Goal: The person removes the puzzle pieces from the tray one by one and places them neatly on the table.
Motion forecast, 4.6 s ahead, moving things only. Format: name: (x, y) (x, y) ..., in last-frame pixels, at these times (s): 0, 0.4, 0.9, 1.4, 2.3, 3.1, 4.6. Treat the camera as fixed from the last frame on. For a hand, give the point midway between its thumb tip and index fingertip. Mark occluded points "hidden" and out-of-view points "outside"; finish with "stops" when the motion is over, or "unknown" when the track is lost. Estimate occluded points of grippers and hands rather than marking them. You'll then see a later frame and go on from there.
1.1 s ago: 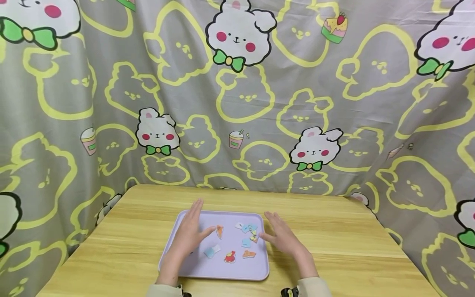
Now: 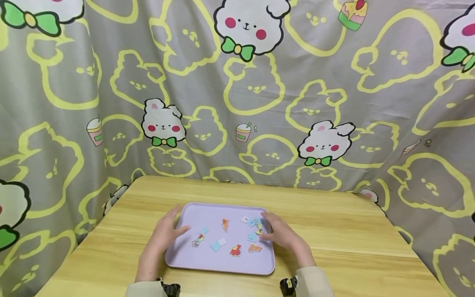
blue and yellow puzzle piece: (258, 228) (258, 228) (258, 228) (258, 228) (256, 223) (257, 220) (267, 221)
left hand: (183, 218) (179, 225) stops

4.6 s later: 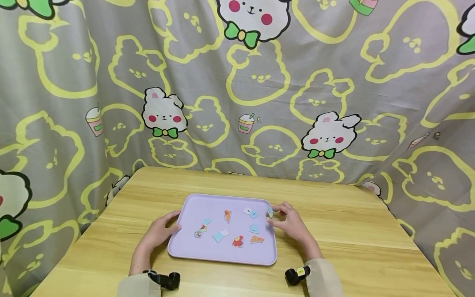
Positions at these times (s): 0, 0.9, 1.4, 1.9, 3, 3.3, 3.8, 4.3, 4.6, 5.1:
blue and yellow puzzle piece: (269, 214) (280, 214) (280, 215) (279, 216) (280, 217) (278, 216) (278, 216) hidden hidden hidden
right hand: (269, 217) (279, 218) (279, 220) (279, 221) (279, 217) (275, 215) (268, 214) (258, 214) (253, 215) (251, 216)

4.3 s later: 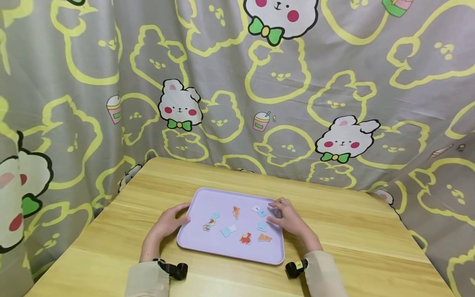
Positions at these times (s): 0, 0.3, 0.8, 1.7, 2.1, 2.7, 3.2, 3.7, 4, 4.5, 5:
white and blue puzzle piece: (260, 211) (260, 211) (260, 211) (258, 211) (258, 208) (263, 205) (267, 206) (273, 209) (278, 210) (286, 213) (294, 215)
right hand: (268, 213) (263, 214) (261, 215) (260, 215) (260, 212) (264, 211) (268, 213) (274, 215) (280, 216) (288, 218) (295, 222)

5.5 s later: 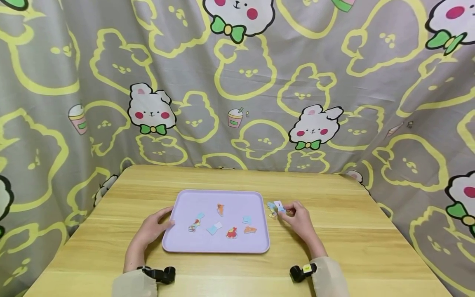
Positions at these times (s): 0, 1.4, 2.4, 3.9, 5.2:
red puzzle piece: (232, 233) (232, 233) (232, 233) (231, 232) (230, 221)
right hand: (282, 213) (285, 215) (274, 209) (231, 235) (230, 224)

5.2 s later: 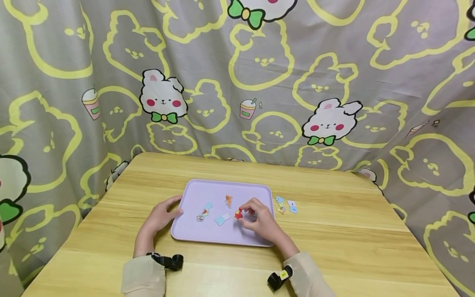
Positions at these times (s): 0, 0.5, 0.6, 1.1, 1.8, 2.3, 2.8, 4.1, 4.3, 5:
red puzzle piece: (238, 214) (244, 212) (245, 212) (253, 210) (270, 208) (283, 207) (296, 208) (305, 209) stops
right hand: (239, 217) (245, 215) (246, 215) (254, 213) (271, 210) (284, 209) (298, 210) (307, 211) (307, 211) (306, 207)

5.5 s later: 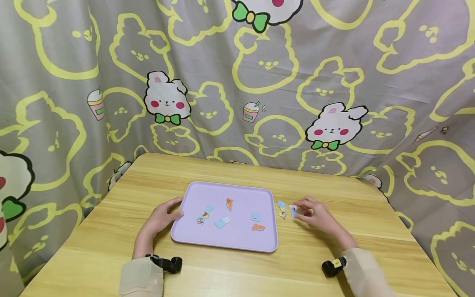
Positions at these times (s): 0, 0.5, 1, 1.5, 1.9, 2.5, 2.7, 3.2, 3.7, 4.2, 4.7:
small light blue square puzzle piece: (256, 216) (256, 216) (256, 216) (256, 216) (255, 217) (254, 211) (255, 209) (260, 208) (274, 208) (290, 207) (302, 209)
right hand: (295, 212) (280, 213) (267, 214) (257, 218) (256, 220) (256, 215) (257, 214) (263, 212) (277, 212) (293, 211) (307, 214)

